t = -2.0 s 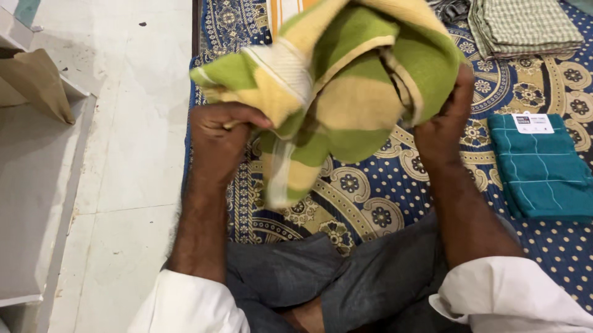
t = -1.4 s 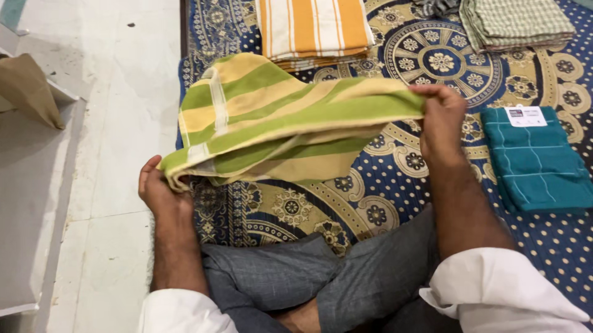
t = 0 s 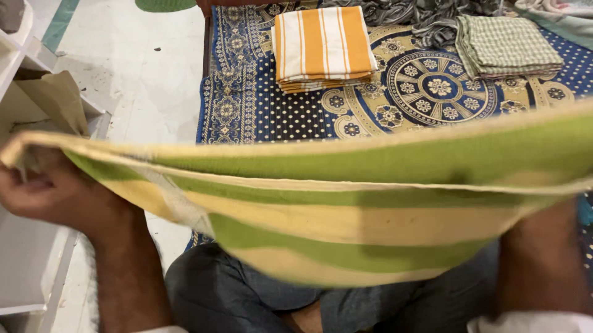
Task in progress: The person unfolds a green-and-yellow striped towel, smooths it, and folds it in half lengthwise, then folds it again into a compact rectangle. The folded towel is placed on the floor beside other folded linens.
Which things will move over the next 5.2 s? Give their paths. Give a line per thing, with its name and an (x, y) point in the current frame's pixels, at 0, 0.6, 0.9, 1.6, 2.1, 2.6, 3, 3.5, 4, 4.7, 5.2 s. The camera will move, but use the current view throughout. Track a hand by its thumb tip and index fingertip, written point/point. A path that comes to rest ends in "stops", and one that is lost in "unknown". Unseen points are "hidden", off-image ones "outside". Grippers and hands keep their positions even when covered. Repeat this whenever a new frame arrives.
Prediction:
green-and-yellow striped towel: (343, 194) (293, 148) (294, 154) (294, 117) (293, 118) (295, 118) (294, 113) (304, 137) (299, 138) (296, 142) (295, 145)
left hand: (48, 146)/(40, 147) (225, 153)/(190, 142) (254, 213)/(227, 181) (217, 171)/(208, 172) (278, 190)/(276, 164) (275, 199)/(274, 174) (275, 184)/(269, 150) (278, 204)/(283, 188) (265, 191)/(269, 170) (234, 174)/(231, 169) (252, 195)/(238, 185)
right hand: (473, 116)/(463, 111) (389, 137)/(395, 118) (353, 205)/(341, 175) (336, 174)/(334, 141) (328, 189)/(314, 166) (301, 167)/(295, 149) (361, 133)/(360, 125) (347, 217)/(331, 216) (350, 226)/(334, 227) (355, 225)/(349, 224) (351, 234)/(357, 232)

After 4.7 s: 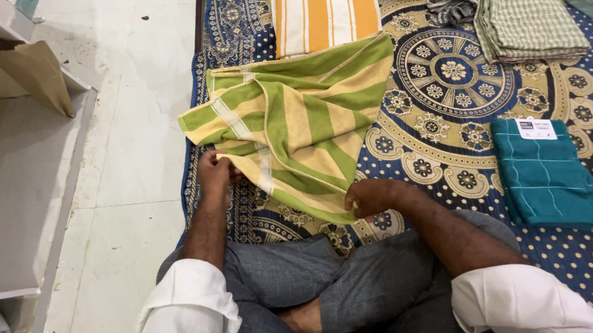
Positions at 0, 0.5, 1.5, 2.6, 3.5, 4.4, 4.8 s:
green-and-yellow striped towel: (296, 128) (295, 131) (291, 137) (312, 133) (305, 145) (305, 143) (311, 139)
left hand: (229, 161)/(226, 155) (249, 183)/(233, 171) (300, 179)/(289, 151) (282, 164)/(279, 151) (210, 170)/(211, 170) (227, 209)/(226, 203) (244, 211)/(239, 202)
right hand: (358, 217)/(351, 215) (354, 227)/(360, 224) (356, 239)/(351, 224) (444, 120)/(440, 116) (444, 170)/(439, 167) (453, 150)/(446, 150) (474, 121)/(456, 116)

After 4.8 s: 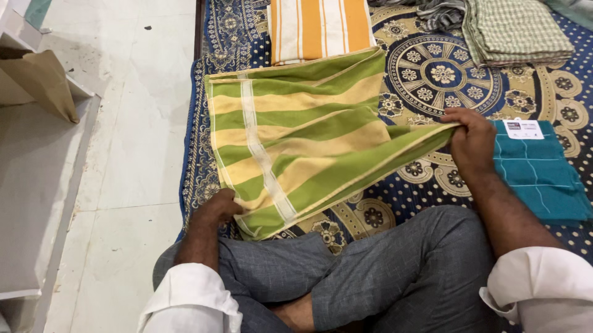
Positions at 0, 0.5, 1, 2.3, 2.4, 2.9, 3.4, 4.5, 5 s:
green-and-yellow striped towel: (306, 141) (303, 109) (300, 133) (302, 129) (303, 128) (302, 129) (302, 123) (302, 144) (298, 134)
left hand: (241, 211)/(237, 203) (178, 160)/(180, 157) (198, 175)/(191, 172) (209, 156)/(205, 153) (203, 157)/(197, 154) (201, 160)/(194, 153) (190, 154)/(182, 147) (233, 187)/(217, 191) (215, 186)/(212, 183)
right hand: (459, 123)/(442, 119) (452, 125)/(436, 120) (447, 138)/(429, 134) (411, 128)/(415, 127) (414, 129)/(417, 124) (409, 147)/(410, 145) (438, 110)/(439, 110) (407, 163)/(413, 163) (398, 171)/(412, 165)

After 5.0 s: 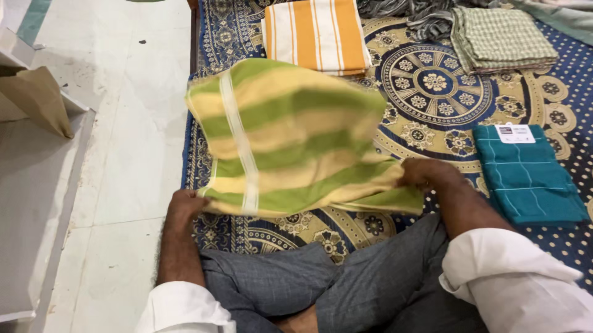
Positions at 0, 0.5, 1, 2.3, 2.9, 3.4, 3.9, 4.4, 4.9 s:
green-and-yellow striped towel: (292, 143) (289, 164) (284, 164) (294, 159) (296, 117) (286, 119) (294, 147) (295, 155) (297, 163)
left hand: (210, 199)/(207, 196) (210, 199)/(207, 198) (191, 192)/(191, 192) (192, 194)/(187, 196) (175, 166)/(164, 153) (185, 187)/(185, 176) (208, 203)/(214, 201) (179, 181)/(182, 175) (189, 205)/(196, 196)
right hand: (393, 178)/(407, 171) (391, 176)/(387, 164) (388, 131)/(376, 140) (374, 198)/(373, 201) (430, 114)/(420, 106) (402, 127)/(392, 125) (388, 179)/(384, 183) (396, 171)/(387, 175) (402, 173)/(394, 175)

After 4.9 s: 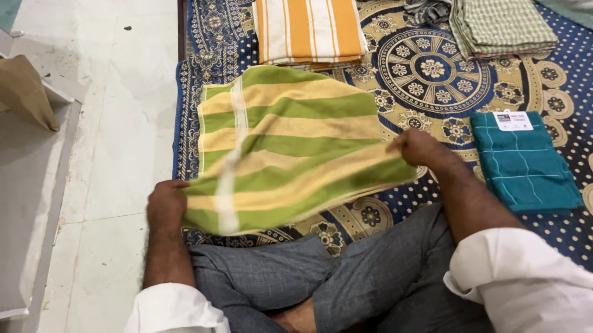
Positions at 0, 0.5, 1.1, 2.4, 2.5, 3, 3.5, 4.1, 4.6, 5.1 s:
green-and-yellow striped towel: (292, 153) (292, 156) (291, 146) (278, 183) (278, 191) (278, 193) (280, 192) (279, 189) (280, 189) (289, 118)
left hand: (181, 198)/(188, 189) (201, 205)/(186, 189) (177, 152)/(178, 148) (145, 158)/(168, 153) (175, 174)/(181, 189) (181, 169)/(160, 156) (180, 161)/(168, 154) (161, 154)/(161, 157) (171, 145)/(171, 146) (131, 140)/(140, 142)
right hand: (398, 161)/(390, 163) (392, 180)/(392, 171) (397, 108)/(392, 100) (388, 195)/(376, 194) (387, 188)/(374, 184) (358, 155)/(357, 130) (369, 142)/(373, 141) (372, 127)/(381, 120) (370, 121)/(372, 123) (436, 75)/(440, 68)

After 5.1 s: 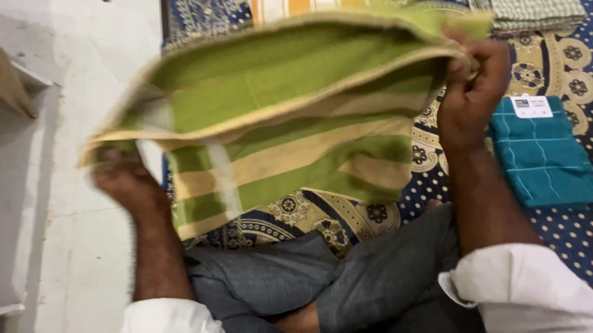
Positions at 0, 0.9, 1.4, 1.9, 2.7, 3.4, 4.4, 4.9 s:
green-and-yellow striped towel: (287, 116) (295, 180) (291, 178) (307, 34) (276, 173) (283, 173) (289, 177) (279, 145)
left hand: (114, 143)/(125, 144) (200, 189)/(191, 208) (158, 156)/(171, 149) (53, 107)/(69, 67) (162, 200)/(162, 188) (177, 223)/(167, 214) (151, 228)/(138, 234) (113, 129)/(81, 125)
right hand: (450, 66)/(455, 58) (394, 183)/(387, 166) (405, 112)/(392, 96) outside (389, 198)/(382, 199) (392, 210)/(386, 206) (419, 235)/(399, 211) (413, 86)/(423, 66)

